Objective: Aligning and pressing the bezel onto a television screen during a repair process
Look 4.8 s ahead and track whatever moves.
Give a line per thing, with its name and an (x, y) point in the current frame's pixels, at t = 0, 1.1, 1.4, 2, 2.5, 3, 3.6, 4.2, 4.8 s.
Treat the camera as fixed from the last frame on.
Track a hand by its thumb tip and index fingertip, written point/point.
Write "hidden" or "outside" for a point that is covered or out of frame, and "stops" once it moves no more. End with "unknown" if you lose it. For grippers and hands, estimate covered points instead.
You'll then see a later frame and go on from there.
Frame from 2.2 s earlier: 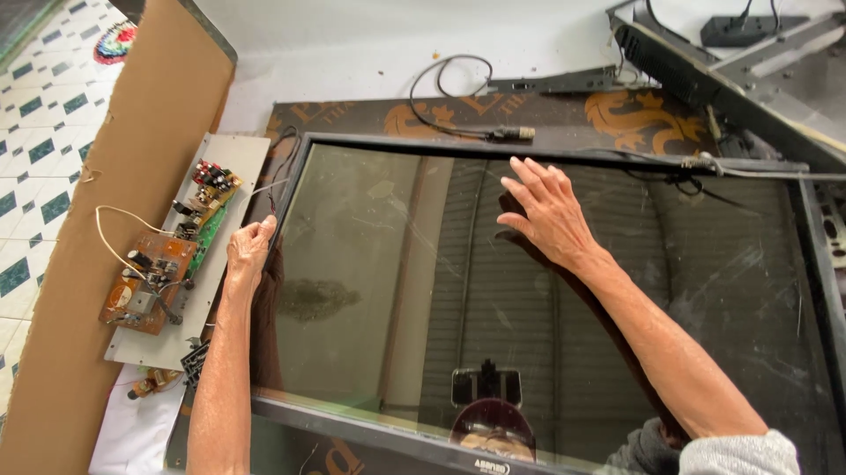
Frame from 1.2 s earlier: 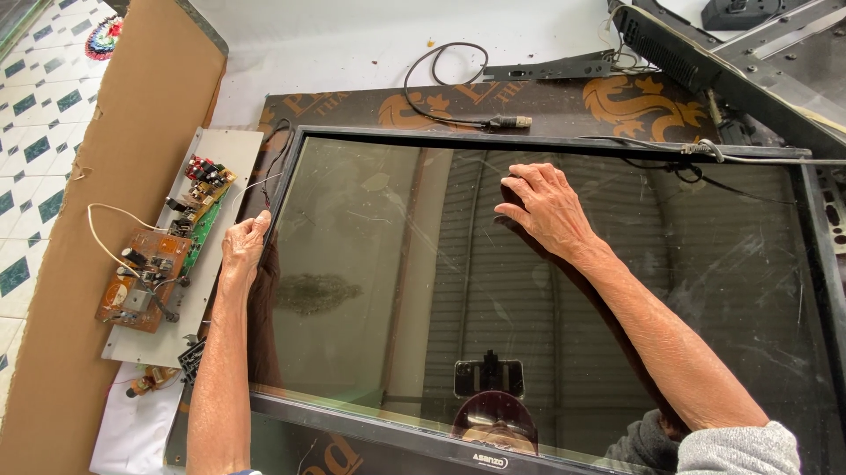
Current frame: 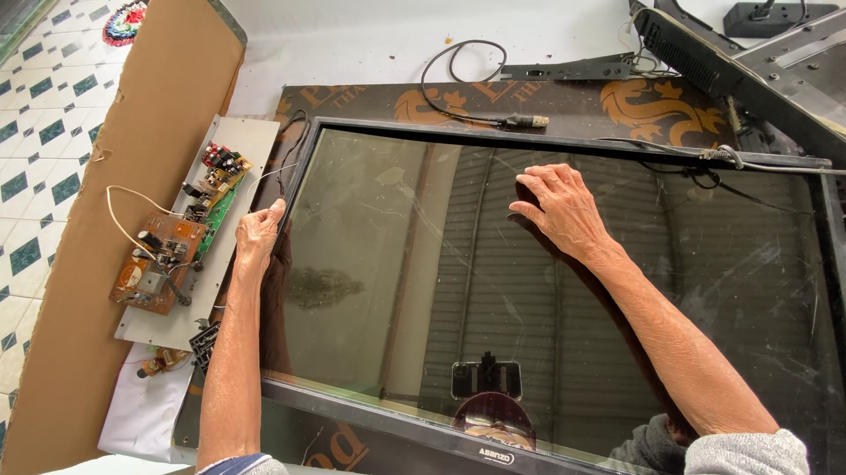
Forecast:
right hand: (512, 204)/(521, 178) (515, 201)/(524, 171) (524, 196)/(529, 182) (530, 193)/(534, 192) stops

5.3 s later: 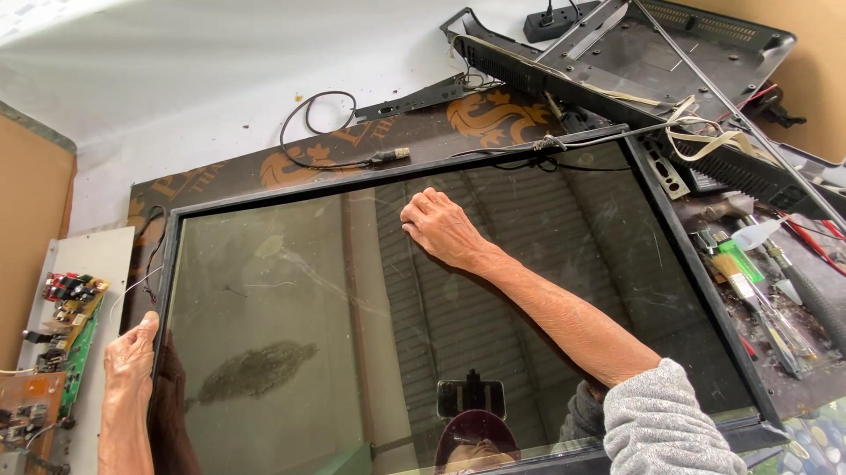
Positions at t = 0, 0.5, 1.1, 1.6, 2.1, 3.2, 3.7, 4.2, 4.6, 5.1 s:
left hand: (142, 325)/(144, 331) (75, 369)/(63, 396) (140, 317)/(109, 363) (150, 318)/(133, 357) (149, 322)/(132, 360) (155, 325)/(167, 340) stops

